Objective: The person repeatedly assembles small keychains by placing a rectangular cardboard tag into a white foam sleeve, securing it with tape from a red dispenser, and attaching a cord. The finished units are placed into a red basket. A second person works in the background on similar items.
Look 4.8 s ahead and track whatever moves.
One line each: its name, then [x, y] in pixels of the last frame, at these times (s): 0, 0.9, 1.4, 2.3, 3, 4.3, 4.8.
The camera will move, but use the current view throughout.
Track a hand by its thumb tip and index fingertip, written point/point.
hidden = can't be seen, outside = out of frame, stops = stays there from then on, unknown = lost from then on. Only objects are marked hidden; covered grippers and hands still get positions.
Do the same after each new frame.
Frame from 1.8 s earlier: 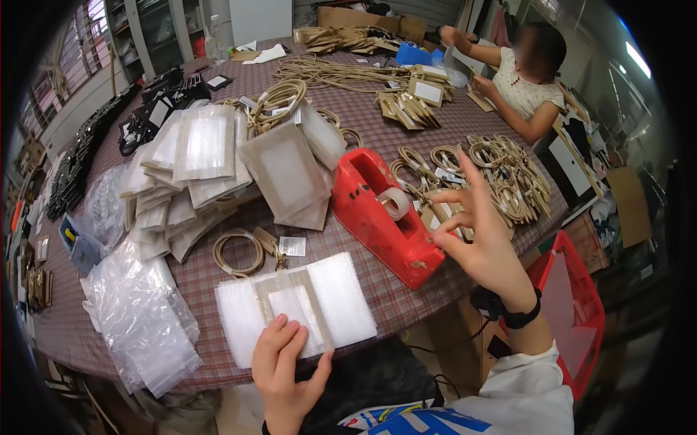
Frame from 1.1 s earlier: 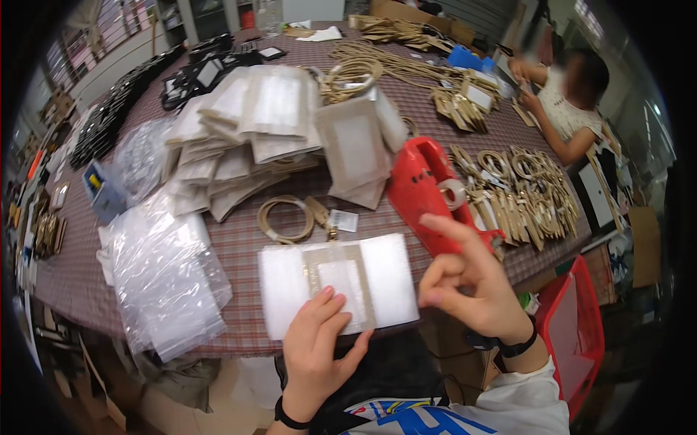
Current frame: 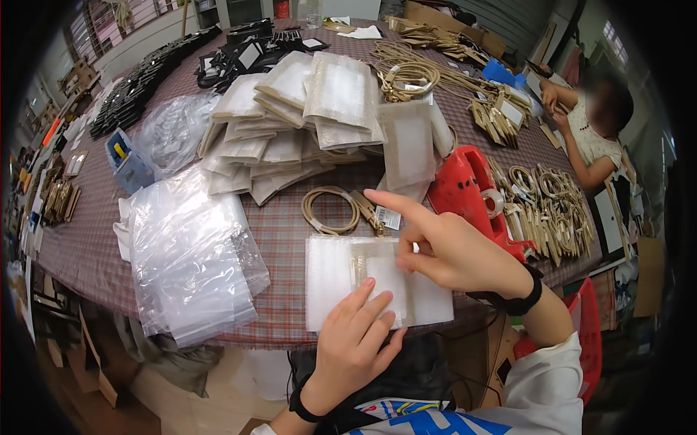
tan card holder with cord: [381, 283] [417, 235] [395, 84] [388, 85] stops
tan card holder with cord: hidden hidden hidden [593, 208] [391, 278] [389, 286] [384, 285]
white foam sheet: [381, 283] [417, 235] [395, 84] [388, 85] stops
left hand: [396, 330]/[388, 319] [397, 322]/[383, 288] [387, 324]/[382, 295] [382, 323]/[377, 293] [341, 288]/[332, 251] [368, 329]/[366, 258] [368, 330]/[364, 260]
right hand: [404, 263]/[373, 205] [437, 236]/[445, 246] [438, 103]/[429, 98] [605, 236]/[607, 221] [403, 322]/[387, 299] [431, 277]/[432, 269] [411, 312]/[407, 284]

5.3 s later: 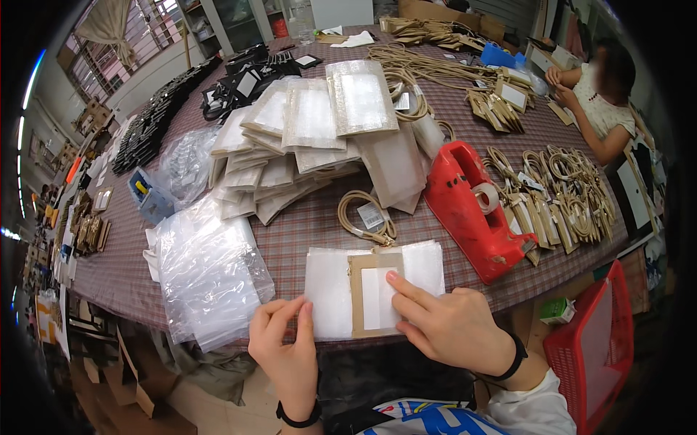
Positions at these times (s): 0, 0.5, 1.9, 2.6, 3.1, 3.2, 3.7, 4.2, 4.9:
white foam sheet: [359, 294] [355, 294] [380, 292] [373, 289] stops
left hand: [306, 307]/[297, 299] [310, 315]/[300, 310] [406, 343]/[399, 307] [395, 338]/[380, 302] [391, 340]/[383, 305] [388, 339]/[380, 304] [382, 337]/[376, 303] [384, 336]/[378, 302] [389, 339]/[383, 304]
right hand: [407, 325]/[408, 308] [406, 326]/[410, 309] [394, 259]/[386, 222] [394, 274]/[398, 269] [515, 239]/[512, 238] [521, 232]/[514, 235] [522, 236]/[524, 243] [522, 233]/[533, 181] [533, 275]/[567, 202]

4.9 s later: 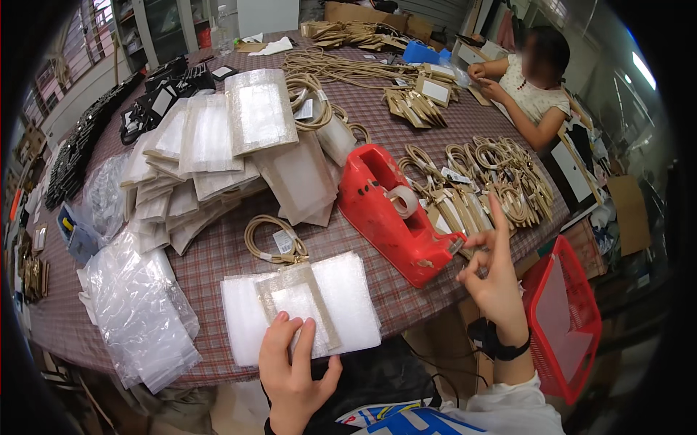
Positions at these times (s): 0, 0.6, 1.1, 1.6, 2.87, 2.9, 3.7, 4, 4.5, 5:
tan card holder with cord: [297, 310] [297, 310] [297, 310] [326, 287] [224, 129] stops
tan card holder with cord: hidden hidden hidden hidden [476, 190] [477, 189] [253, 318] [283, 328] [292, 323] [300, 322]
white foam sheet: [297, 310] [297, 310] [297, 310] [326, 287] [224, 129] stops
left hand: [326, 356]/[310, 324] [337, 361]/[315, 348] [333, 361]/[312, 345] [331, 357]/[293, 321] [324, 350]/[302, 320] [325, 350]/[303, 320] [313, 346]/[300, 317] [268, 329]/[251, 296] [262, 303]/[258, 288] [320, 360]/[269, 287]
right hand: [467, 271]/[496, 194] [323, 333]/[288, 279] [350, 327]/[350, 244] [368, 302]/[393, 201] [490, 208]/[493, 176] [490, 204]/[493, 172] [339, 343]/[297, 321] [327, 351]/[299, 334] [351, 287]/[358, 217] [355, 321]/[358, 270]

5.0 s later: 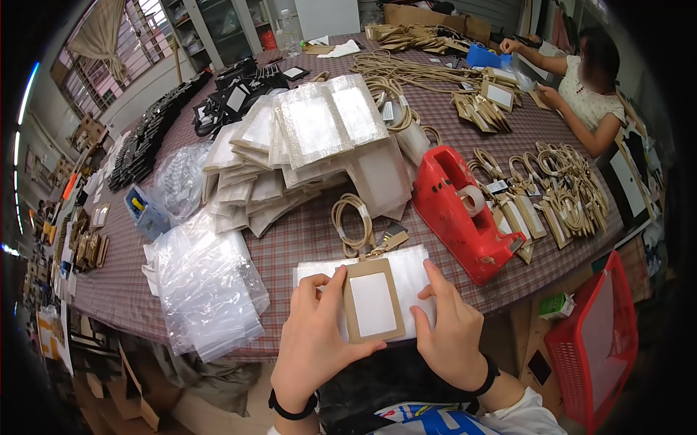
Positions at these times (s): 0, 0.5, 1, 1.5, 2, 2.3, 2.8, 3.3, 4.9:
white foam sheet: [368, 298] [368, 298] [367, 299] [366, 299] [355, 302] [350, 303] [366, 298] stops
left hand: [379, 345]/[343, 271] [374, 342]/[342, 266] [366, 345]/[343, 269] [365, 344]/[341, 267] [362, 343]/[314, 290] [313, 330]/[297, 320] [386, 320]/[378, 306] [402, 341]/[384, 310] [375, 359]/[370, 341]
right hand: [418, 311]/[429, 261] [421, 309]/[436, 258] [422, 316]/[453, 263] [430, 300]/[445, 245] [407, 329]/[387, 288] [409, 331]/[379, 288] [401, 325]/[386, 279] [396, 274]/[367, 245] [404, 310]/[417, 281]

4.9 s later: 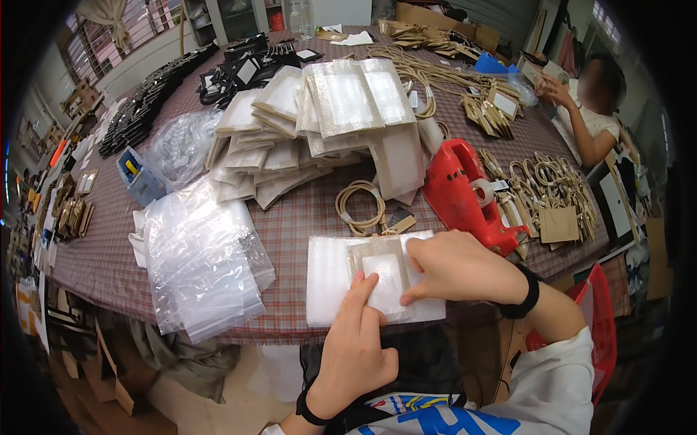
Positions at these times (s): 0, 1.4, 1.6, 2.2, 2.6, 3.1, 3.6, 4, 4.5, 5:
tan card holder with cord: [381, 278] [249, 93] [260, 94] stops
tan card holder with cord: [559, 224] [559, 224] [559, 224] [553, 230] [503, 213] [383, 269] [372, 282] [370, 288] [377, 279] [374, 278]
white foam sheet: [381, 278] [249, 93] [260, 94] stops
left hand: [379, 343]/[377, 324] [365, 331]/[366, 282] [374, 334]/[377, 285] [381, 327]/[381, 281] [383, 333]/[381, 287] [346, 295]/[339, 252] [356, 284]/[339, 256] [379, 328]/[343, 251] [381, 325]/[346, 247] [377, 325]/[345, 245]
right hand: [410, 294]/[424, 266] [259, 180]/[255, 133] [518, 221]/[521, 193] [567, 240]/[575, 217] [545, 237]/[560, 200] [399, 309]/[388, 292] [389, 325]/[382, 307] [431, 300]/[441, 281] [426, 272]/[431, 267] [417, 291]/[430, 242]

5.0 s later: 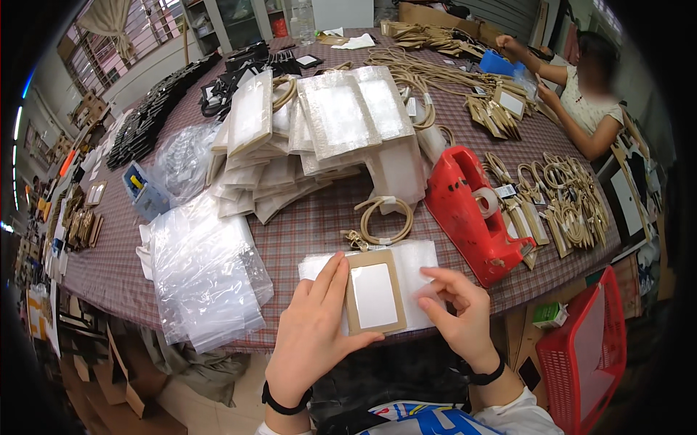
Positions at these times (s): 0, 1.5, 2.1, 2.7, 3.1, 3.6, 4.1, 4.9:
white foam sheet: [372, 289] [359, 299] [357, 298] [373, 295] stops
left hand: [377, 338]/[343, 260] [326, 318]/[292, 293] [319, 314]/[313, 314] [381, 344]/[374, 311] [385, 349]/[379, 313] [381, 344]/[375, 311] [378, 347]/[373, 313] [397, 343]/[384, 308]
right hand: [419, 304]/[432, 254] [390, 324]/[384, 281] [390, 324]/[383, 279] [388, 323]/[376, 283] [524, 239]/[522, 235] [533, 259]/[537, 251] [536, 267]/[555, 224] [536, 267]/[573, 203]

